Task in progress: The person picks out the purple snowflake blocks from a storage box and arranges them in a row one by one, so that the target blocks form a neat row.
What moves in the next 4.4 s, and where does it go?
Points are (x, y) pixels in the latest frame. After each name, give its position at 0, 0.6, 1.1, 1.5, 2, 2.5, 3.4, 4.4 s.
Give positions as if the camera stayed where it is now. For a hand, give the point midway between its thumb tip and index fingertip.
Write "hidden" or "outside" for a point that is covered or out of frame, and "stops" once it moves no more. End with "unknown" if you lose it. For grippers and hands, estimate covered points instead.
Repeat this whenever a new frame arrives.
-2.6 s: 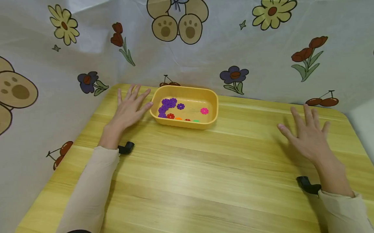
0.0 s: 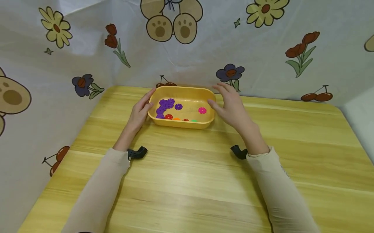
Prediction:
purple snowflake block: (178, 107) (178, 107) (178, 107) (178, 107) (178, 108) (180, 106) (209, 96) (223, 107)
right hand: (213, 94) (190, 96) (179, 105) (178, 107) (179, 108) (181, 106) (211, 96) (227, 103)

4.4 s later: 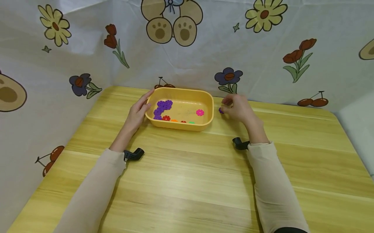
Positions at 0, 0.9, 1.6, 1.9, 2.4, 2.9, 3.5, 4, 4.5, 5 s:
purple snowflake block: hidden hidden hidden hidden hidden (163, 111) (163, 111) (163, 111) (166, 107) (172, 102)
right hand: (225, 106) (205, 95) (171, 103) (160, 108) (158, 112) (163, 111) (162, 112) (163, 112) (165, 109) (173, 104)

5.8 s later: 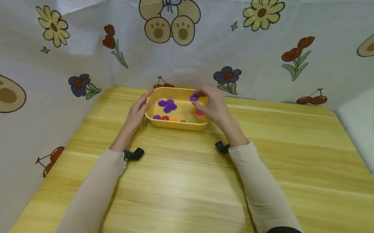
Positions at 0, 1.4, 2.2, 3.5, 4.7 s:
purple snowflake block: (194, 98) (232, 109) stops
right hand: (195, 99) (233, 109) (226, 101) (175, 103) (156, 115)

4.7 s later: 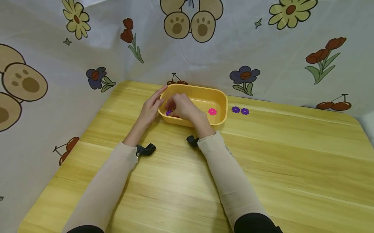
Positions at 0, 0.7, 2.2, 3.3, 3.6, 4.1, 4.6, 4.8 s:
purple snowflake block: (169, 113) (171, 113) (211, 98) (255, 106) (257, 110) (256, 113) stops
right hand: (169, 113) (171, 113) (209, 99) (255, 107) (258, 111) (258, 107) (245, 96) (234, 93)

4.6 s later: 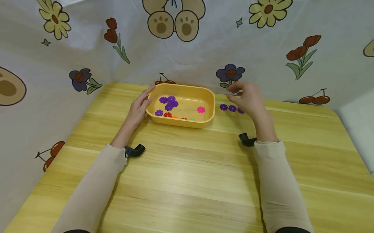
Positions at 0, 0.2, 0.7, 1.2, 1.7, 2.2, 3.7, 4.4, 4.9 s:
purple snowflake block: (159, 113) (159, 113) (159, 113) (159, 113) (159, 113) (159, 113) (189, 101) (218, 100) (238, 103)
right hand: (231, 94) (220, 91) (197, 93) (174, 102) (161, 110) (159, 113) (191, 102) (221, 99) (241, 103)

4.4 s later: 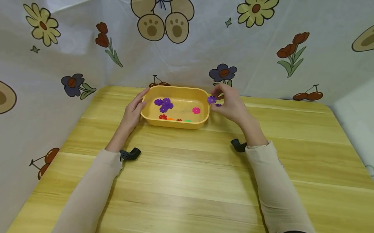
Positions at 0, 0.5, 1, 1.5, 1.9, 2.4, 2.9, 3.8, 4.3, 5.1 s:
purple snowflake block: (212, 100) (231, 102) (247, 107) (245, 110) stops
right hand: (214, 99) (235, 103) (250, 107) (248, 108) (246, 108) (230, 98) (210, 93) (173, 104) (162, 107) (165, 106)

